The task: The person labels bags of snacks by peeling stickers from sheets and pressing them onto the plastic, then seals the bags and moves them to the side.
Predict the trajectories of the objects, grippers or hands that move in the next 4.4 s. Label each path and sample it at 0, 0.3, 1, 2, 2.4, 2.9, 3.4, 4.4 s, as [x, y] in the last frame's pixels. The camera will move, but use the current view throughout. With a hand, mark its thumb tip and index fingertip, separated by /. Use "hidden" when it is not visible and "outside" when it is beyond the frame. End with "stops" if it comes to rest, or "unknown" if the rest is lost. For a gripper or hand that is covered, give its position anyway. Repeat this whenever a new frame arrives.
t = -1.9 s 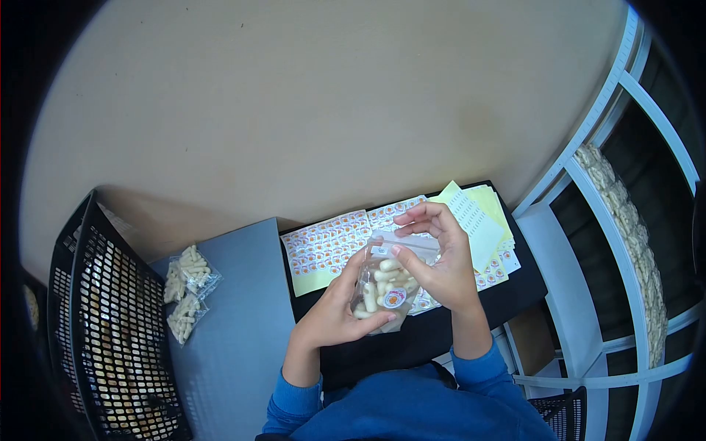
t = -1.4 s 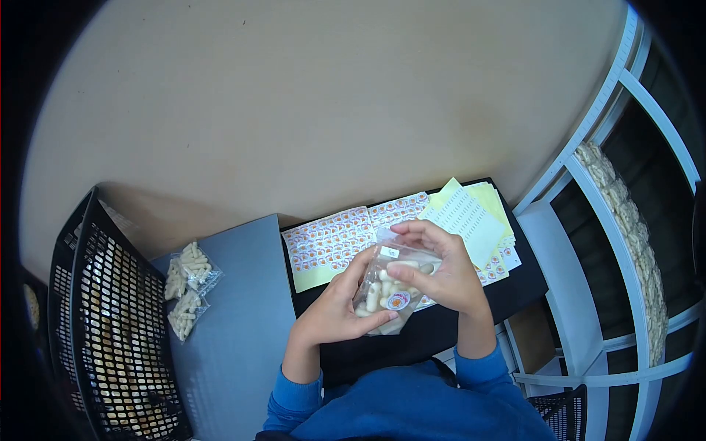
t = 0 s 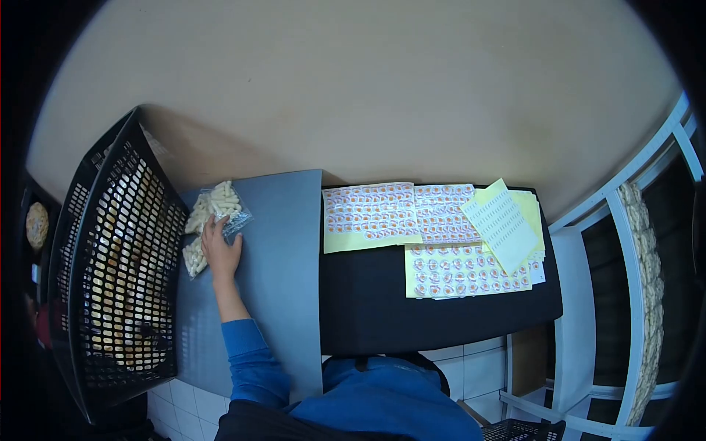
clear zip bag of white snack sticks: hidden [226, 203] [397, 262] [387, 258] [378, 254] [375, 253] [382, 253] [383, 250]

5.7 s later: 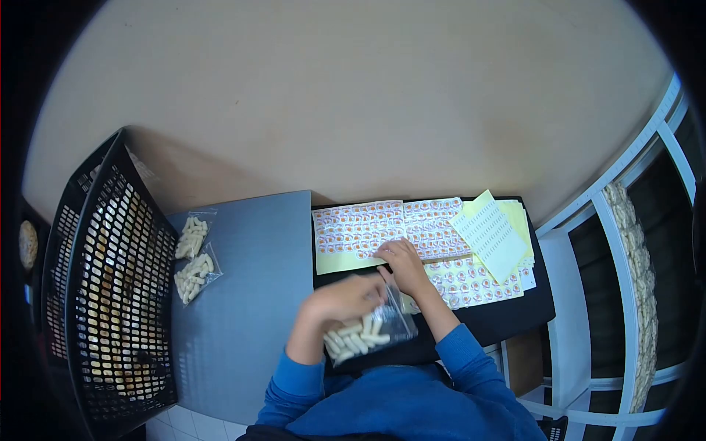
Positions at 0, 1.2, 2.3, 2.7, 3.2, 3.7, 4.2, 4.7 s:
yellow sheet of round orange logo stickers: [359, 235] [366, 188] [359, 214] [352, 218] [337, 211] [327, 195] [384, 194] [368, 216]
round orange logo sticker: hidden [391, 249] [387, 260] [390, 265] [387, 271] [388, 276] [415, 299] [446, 266]
left hand: [379, 301]/[380, 296] [354, 252]/[384, 224] [342, 252]/[383, 229] [345, 251]/[385, 224] [340, 250]/[381, 225] [340, 246]/[381, 226] [351, 214]/[362, 206] [351, 222]/[351, 218]
right hand: [383, 266]/[380, 255] [397, 246]/[398, 219] [400, 268]/[402, 259] [400, 277]/[400, 267] [396, 286]/[400, 274] [397, 289]/[399, 278] [421, 307]/[423, 312] [409, 312]/[443, 271]

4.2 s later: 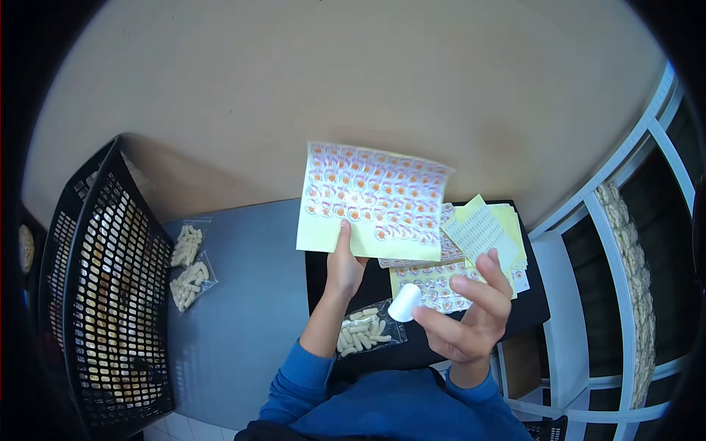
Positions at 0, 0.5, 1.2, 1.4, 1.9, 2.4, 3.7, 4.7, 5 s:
clear zip bag of white snack sticks: [367, 329] [367, 329] [375, 332] [390, 318] [444, 276] [423, 293] [409, 262] [423, 255] [420, 252]
yellow sheet of round orange logo stickers: [373, 202] [359, 222] [347, 237] stops
round orange logo sticker: [405, 302] [438, 270] [434, 303] [459, 279] [446, 279] [417, 278] [405, 266] [415, 266] [414, 265]
left hand: [343, 221]/[353, 213] [343, 229]/[343, 225] [380, 316]/[367, 287] [385, 331]/[383, 303] [399, 252]/[402, 226] [389, 256]/[401, 237] [405, 283]/[398, 234] [403, 267]/[397, 230] [407, 272]/[397, 231]
right hand: [412, 310]/[413, 315] [402, 316]/[435, 276] [403, 334]/[433, 305] [424, 310]/[455, 283] [471, 244]/[477, 236] [422, 270]/[422, 261] [400, 272]/[400, 245] [420, 266]/[437, 222] [418, 258]/[433, 224]

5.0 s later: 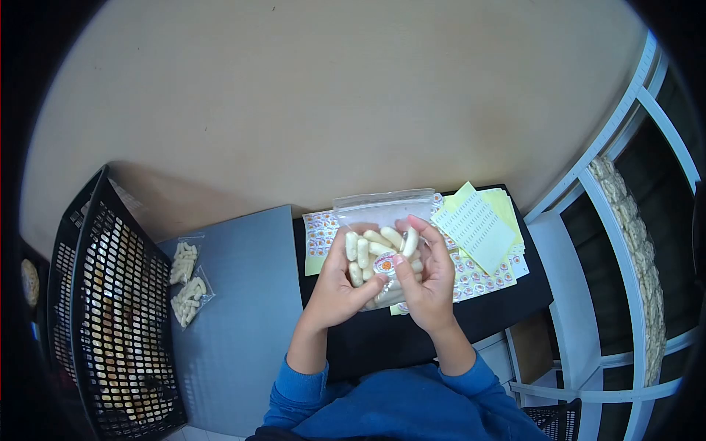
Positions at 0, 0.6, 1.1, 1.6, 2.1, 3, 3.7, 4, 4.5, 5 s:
clear zip bag of white snack sticks: [383, 254] [357, 252] [379, 311] [376, 316] [376, 316] [376, 316] [376, 316] [382, 312] [383, 302] [397, 262]
yellow sheet of small white price labels: [474, 226] [475, 222] [483, 217] [434, 228] [395, 224] [363, 198] [398, 243] [470, 221] [475, 231] [475, 231]
round orange logo sticker: [387, 265] [353, 262] [380, 312] [378, 310] [378, 310] [378, 310] [377, 308] [377, 307] [377, 306] [404, 271]
small white price label: hidden hidden hidden hidden [388, 292] [383, 267] [443, 256] [513, 258] [498, 251] [393, 240]
left hand: [386, 271]/[373, 230] [364, 266]/[346, 231] [381, 324]/[374, 295] [338, 241]/[385, 232] [369, 247]/[387, 234] [363, 250]/[371, 226] [355, 250]/[367, 229] [377, 301]/[366, 279] [377, 315]/[374, 297] [405, 276]/[394, 231]
right hand: [397, 256]/[409, 220] [459, 255]/[468, 234] [478, 245]/[476, 240] [460, 276]/[456, 275] [447, 273]/[439, 256] [387, 265]/[392, 259] [443, 259]/[468, 227] [500, 251]/[535, 249] [492, 243]/[498, 240] [404, 241]/[404, 238]

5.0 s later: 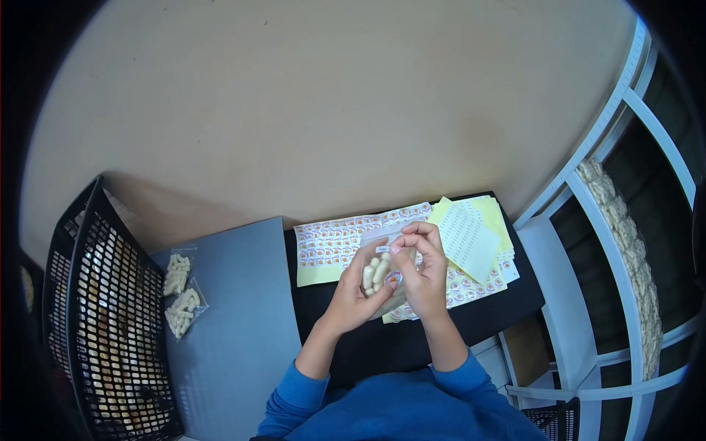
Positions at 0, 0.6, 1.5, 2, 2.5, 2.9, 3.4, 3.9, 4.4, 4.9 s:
clear zip bag of white snack sticks: [386, 270] [384, 268] [395, 275] [440, 314] hidden hidden hidden hidden hidden hidden
clear zip bag of white snack sticks: [184, 312] [184, 312] [184, 312] [184, 312] [190, 303] [186, 285] [378, 261] [370, 300] [371, 303] [363, 299]
left hand: [395, 284]/[383, 241] [396, 290]/[381, 242] [401, 299]/[388, 241] [428, 341]/[425, 266] [196, 311]/[183, 291] [190, 296]/[180, 282] [346, 260]/[352, 246] [370, 285]/[354, 262] [377, 285]/[345, 247] [369, 276]/[331, 235]
right hand: [393, 250]/[393, 247] [373, 256]/[385, 251] [379, 253]/[410, 227] [472, 305]/[478, 302] [222, 329]/[196, 310] [472, 385]/[485, 381] [464, 275]/[476, 238] [388, 280]/[392, 271] [384, 287]/[391, 281] [377, 278]/[383, 273]

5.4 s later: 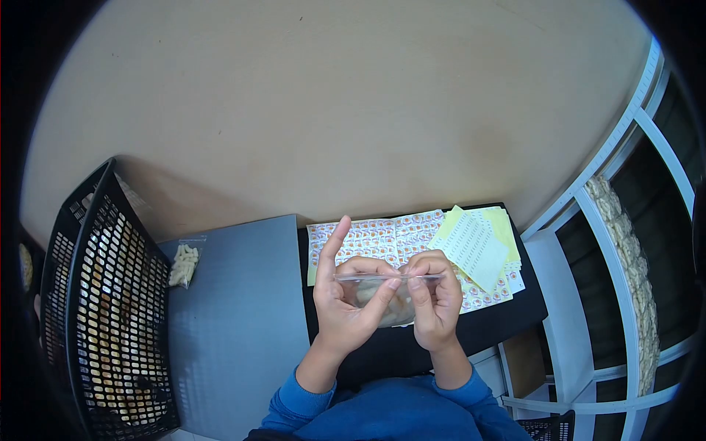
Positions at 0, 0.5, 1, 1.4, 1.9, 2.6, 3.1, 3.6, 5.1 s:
clear zip bag of white snack sticks: [390, 301] [377, 298] [386, 296] [379, 282] [399, 283] [395, 281] [392, 284] [386, 287] [361, 303]
left hand: [397, 278]/[343, 218] [389, 278]/[344, 226] [391, 277]/[344, 226] [369, 267]/[317, 217] [364, 267]/[310, 213] [376, 271]/[330, 214] [379, 272]/[335, 215] [384, 276]/[340, 217] [321, 281]/[317, 238]
right hand: [410, 279]/[412, 275] [403, 277]/[405, 275] [399, 278]/[402, 273] [419, 267]/[419, 261] [433, 262]/[431, 264] [410, 268]/[415, 263] [404, 270]/[406, 272] [400, 270]/[400, 276] [392, 304]/[400, 304]

